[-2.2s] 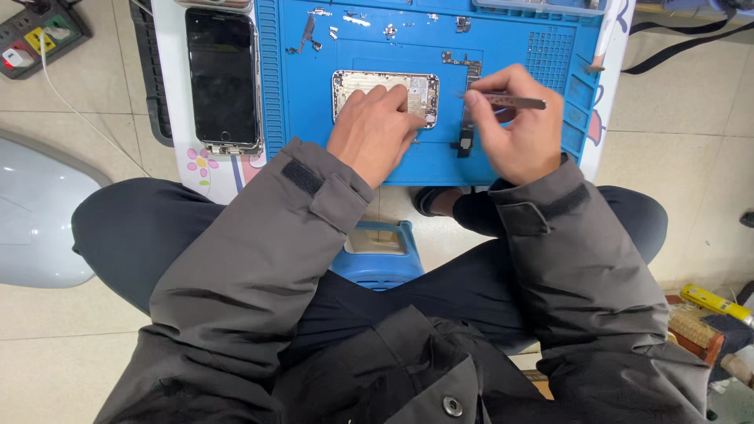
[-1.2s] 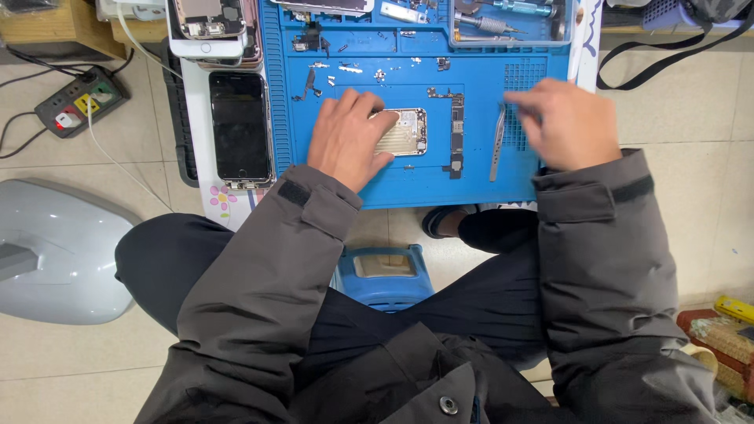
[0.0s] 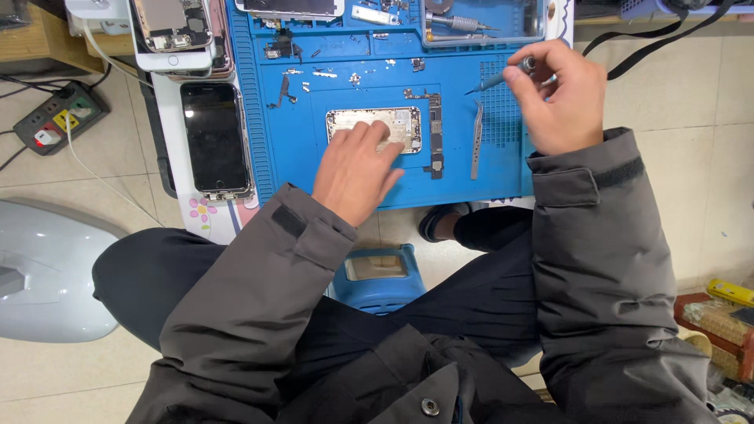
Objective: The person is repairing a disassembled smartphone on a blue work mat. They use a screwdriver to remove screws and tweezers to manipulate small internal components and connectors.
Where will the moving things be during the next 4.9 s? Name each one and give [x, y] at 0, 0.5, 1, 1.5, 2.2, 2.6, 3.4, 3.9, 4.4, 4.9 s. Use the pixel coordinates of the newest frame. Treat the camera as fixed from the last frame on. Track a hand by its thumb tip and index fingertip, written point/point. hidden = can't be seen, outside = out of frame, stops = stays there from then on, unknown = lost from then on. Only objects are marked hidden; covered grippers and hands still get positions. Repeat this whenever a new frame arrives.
blue precision screwdriver: [502, 77] [481, 86] [439, 124] [434, 126] [430, 128] [430, 128] [412, 125] stops
left hand: [398, 171]/[397, 144] [413, 184]/[407, 146] [410, 181]/[406, 151] [409, 181]/[406, 152] [407, 179]/[404, 152] [407, 180]/[405, 153] [413, 179]/[402, 145] [411, 183]/[404, 146] stops
right hand: [507, 66]/[511, 62] [468, 90]/[473, 85] [427, 133]/[428, 127] [424, 135]/[425, 126] [422, 139]/[420, 128] [420, 136]/[417, 128] [411, 129]/[409, 119] [413, 121]/[412, 116] [414, 120]/[410, 121] [414, 122]/[420, 124]

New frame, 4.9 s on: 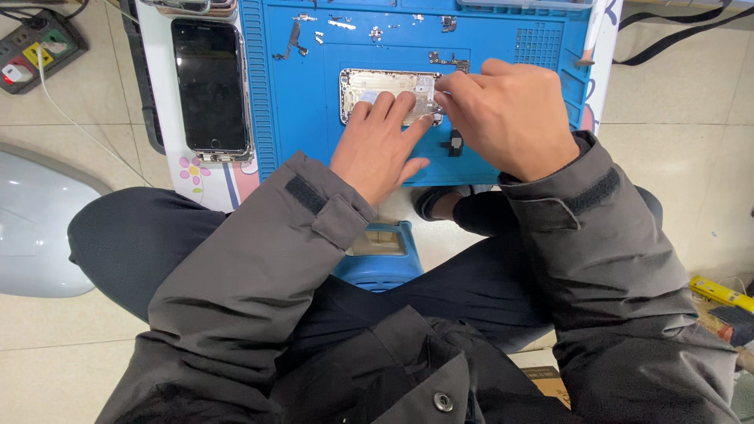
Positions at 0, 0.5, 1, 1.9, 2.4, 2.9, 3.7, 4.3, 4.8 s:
blue precision screwdriver: [441, 95] [443, 96] [441, 96] [438, 94] [439, 100] [440, 97] [499, 103] [509, 87] [508, 78]
right hand: [444, 91]/[450, 94] [454, 96]/[442, 87] [453, 96]/[445, 87] [441, 98]/[441, 87] [441, 96]/[465, 104] [442, 93]/[454, 103] [488, 95]/[489, 83] [499, 85]/[499, 75] [512, 79]/[510, 45]

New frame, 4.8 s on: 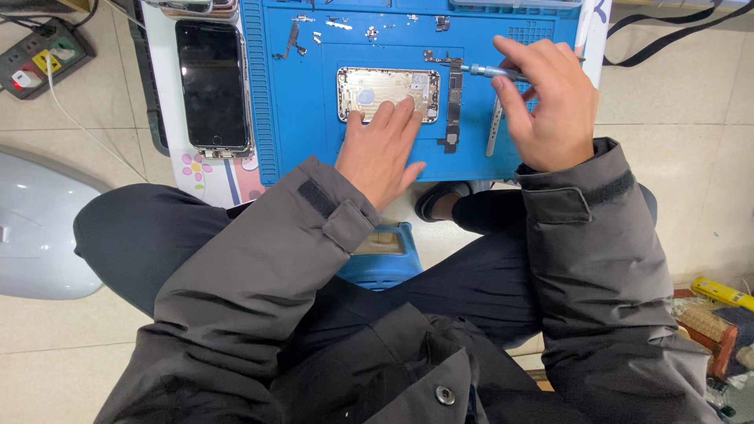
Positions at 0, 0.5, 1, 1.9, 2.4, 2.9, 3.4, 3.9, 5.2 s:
curved metal tweezers: [495, 122] [495, 122] [495, 122] [495, 122] [495, 122] [495, 122] [495, 122] [495, 122] [476, 95]
blue precision screwdriver: [497, 73] [497, 66] [494, 68] [493, 69] [486, 73] [492, 62] outside outside hidden
left hand: [424, 166]/[418, 108] [436, 156]/[431, 101] [432, 148]/[434, 101] [426, 143]/[417, 101] [417, 149]/[423, 112] [413, 145]/[422, 108] [419, 150]/[421, 110] [417, 148]/[419, 111] [362, 109]/[367, 111]
right hand: [501, 74]/[498, 41] [506, 70]/[494, 52] [501, 74]/[492, 54] [498, 74]/[488, 56] [489, 80]/[484, 64] [492, 71]/[487, 55] outside outside [501, 93]/[486, 84]

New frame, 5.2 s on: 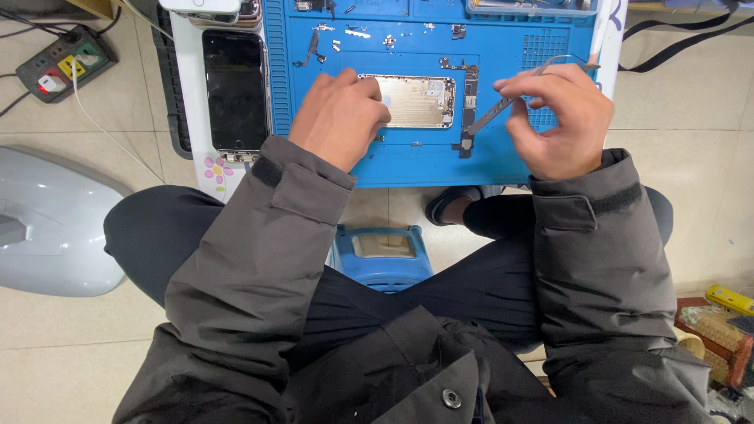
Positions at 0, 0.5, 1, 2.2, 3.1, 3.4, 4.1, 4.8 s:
curved metal tweezers: [501, 106] [422, 166] [396, 175] [467, 126] [495, 133] [499, 136] stops
tiny metal phone part: [379, 138] [379, 138] [379, 138] [424, 119] [442, 109] [435, 110] [440, 121] [440, 122]
left hand: [378, 116]/[382, 117] [374, 116]/[379, 115] [374, 116]/[381, 120] [401, 116]/[403, 106] [423, 106]/[423, 96] [431, 110]/[428, 102] [435, 124]/[433, 114] [436, 125]/[433, 116]
right hand: [517, 102]/[503, 92] [413, 169]/[403, 157] [380, 174]/[371, 162] [455, 124]/[447, 117] [468, 125]/[466, 119] [468, 127]/[465, 127] [465, 133]/[465, 126] [464, 133]/[466, 126]

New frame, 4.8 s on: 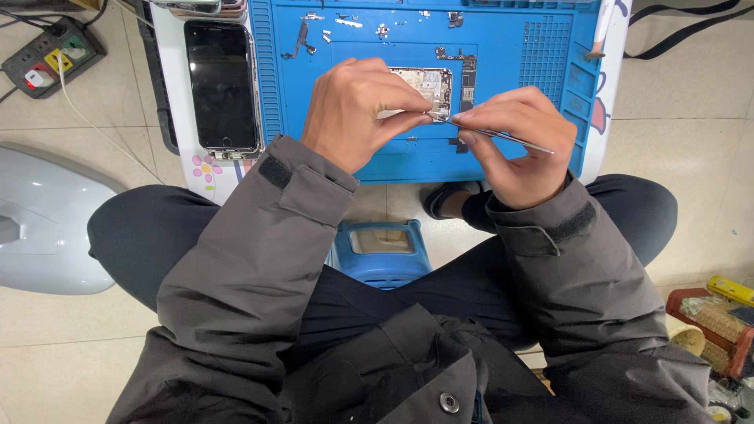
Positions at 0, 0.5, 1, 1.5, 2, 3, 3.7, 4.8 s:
curved metal tweezers: [501, 134] [498, 137] [496, 130] [495, 128] [499, 128] [460, 148] [464, 138] [478, 133]
left hand: [432, 119]/[429, 109] [432, 120]/[431, 110] [433, 119]/[437, 96] [435, 112]/[433, 111] [431, 127]/[437, 112] [425, 138]/[424, 124] [424, 135]/[429, 120] [421, 126]/[430, 121]
right hand: [461, 127]/[463, 121] [461, 127]/[462, 121] [465, 120]/[465, 116] [465, 120]/[467, 114] [469, 121]/[471, 115] [452, 137]/[452, 132] [452, 138]/[452, 131] [457, 139]/[460, 137]

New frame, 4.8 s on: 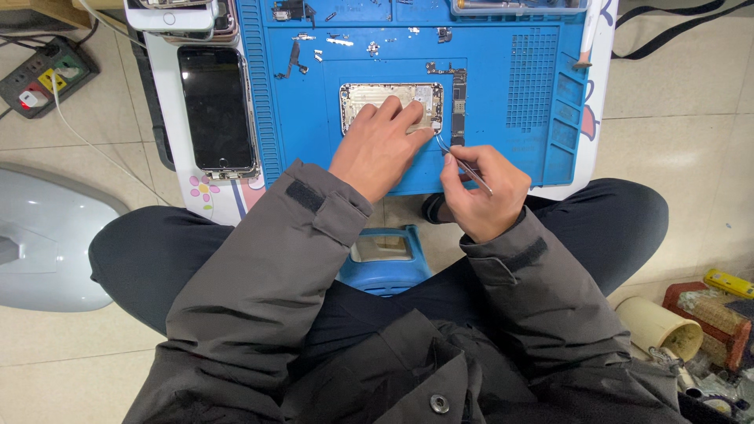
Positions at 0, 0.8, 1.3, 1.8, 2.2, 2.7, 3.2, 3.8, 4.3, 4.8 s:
curved metal tweezers: [465, 167] [490, 129] [483, 119] [517, 120] stops
blue precision screwdriver: hidden outside outside outside outside outside [524, 78] [496, 107] [465, 117] [460, 118]
left hand: [414, 140]/[423, 134] [414, 149]/[420, 134] [416, 139]/[419, 133] [407, 141]/[423, 126] [414, 150]/[423, 126] stops
right hand: [449, 152]/[453, 151] [504, 111]/[494, 100] [494, 138]/[493, 109] [534, 50]/[533, 39] outside outside [510, 77]/[518, 73] [469, 112]/[472, 108] [448, 119]/[453, 115] [445, 121]/[449, 116]

